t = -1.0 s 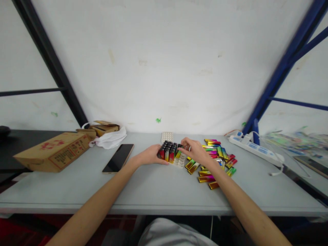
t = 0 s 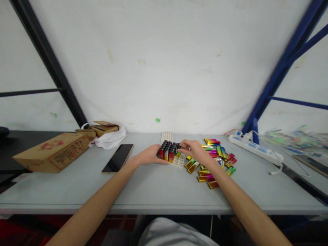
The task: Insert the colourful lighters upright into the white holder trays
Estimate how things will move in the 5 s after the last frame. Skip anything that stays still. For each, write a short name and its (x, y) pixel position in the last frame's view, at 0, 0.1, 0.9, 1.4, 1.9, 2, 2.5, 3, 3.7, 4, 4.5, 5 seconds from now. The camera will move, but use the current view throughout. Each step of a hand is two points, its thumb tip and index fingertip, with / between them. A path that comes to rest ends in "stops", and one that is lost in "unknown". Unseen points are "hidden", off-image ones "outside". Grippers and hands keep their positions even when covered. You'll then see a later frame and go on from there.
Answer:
amber gold lighter: hidden hidden (192, 155) (188, 143) (186, 143) (186, 144) (185, 145) (185, 146) (185, 147) (185, 146) (184, 148) (178, 154)
right hand: (177, 149)/(180, 148) (176, 149)/(179, 145) (194, 155)/(190, 152) (189, 143)/(189, 141) (184, 138)/(183, 139) (182, 138)/(183, 141) (179, 141)/(185, 151) (181, 143)/(186, 151) (181, 143)/(186, 151) (181, 142)/(185, 149) (180, 141)/(183, 147) (176, 152)/(176, 147)

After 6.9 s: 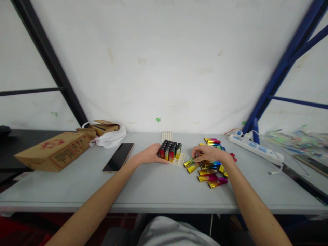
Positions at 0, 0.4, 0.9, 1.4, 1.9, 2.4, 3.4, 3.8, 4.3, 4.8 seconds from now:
green and gold lighter: (190, 162) (189, 153) (191, 140) (191, 144) (189, 145) (188, 145) (178, 155) stops
right hand: (195, 161)/(193, 160) (190, 151)/(188, 150) (189, 136)/(188, 139) (184, 142)/(191, 149) (181, 142)/(189, 150) (182, 144)/(188, 151) (176, 153)/(177, 149) (176, 155)/(175, 148) (177, 156)/(175, 151) (184, 163)/(185, 159)

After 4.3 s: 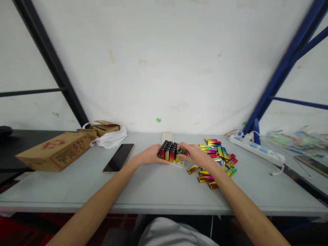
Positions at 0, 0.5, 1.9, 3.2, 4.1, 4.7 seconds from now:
silver and gold lighter: (194, 169) (194, 169) (189, 142) (189, 147) (179, 155) (177, 158)
right hand: (178, 156)/(176, 151) (185, 163)/(186, 159) (186, 139)/(186, 144) (183, 145)/(189, 152) (180, 147)/(181, 148) (177, 155)/(181, 153)

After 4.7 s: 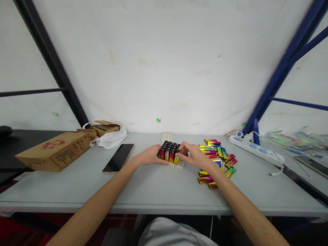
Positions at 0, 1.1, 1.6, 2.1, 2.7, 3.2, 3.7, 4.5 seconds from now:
red and gold lighter: (211, 140) (211, 140) (210, 140) (208, 135) (190, 142) (192, 144) (191, 145) (189, 144)
right hand: (177, 155)/(180, 154) (175, 155)/(176, 148) (211, 144)/(207, 144) (206, 134)/(203, 134) (188, 138)/(186, 143) (189, 135)/(192, 148) (189, 140)/(192, 149) (187, 135)/(183, 145)

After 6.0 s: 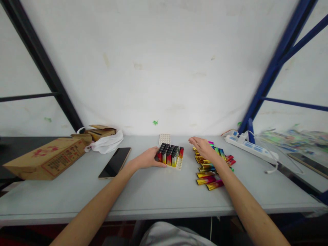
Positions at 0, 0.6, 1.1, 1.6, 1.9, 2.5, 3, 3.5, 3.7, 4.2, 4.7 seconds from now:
magenta and gold lighter: (209, 143) (204, 138) (200, 134) (192, 140) (190, 146) (188, 147) (189, 143) (182, 153) stops

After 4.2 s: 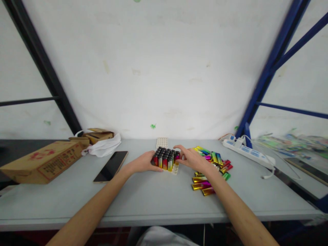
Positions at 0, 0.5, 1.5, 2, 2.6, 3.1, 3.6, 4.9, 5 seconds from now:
blue and gold lighter: (203, 150) (203, 150) (198, 142) (188, 146) (187, 149) (187, 149) (183, 148) (177, 160) (177, 160)
right hand: (178, 161)/(173, 150) (200, 148)/(198, 144) (196, 141)/(196, 139) (185, 140)/(184, 146) (180, 146)/(185, 154) (179, 146)/(184, 154) (180, 145)/(180, 150) (200, 145)/(198, 145) (205, 148)/(203, 146)

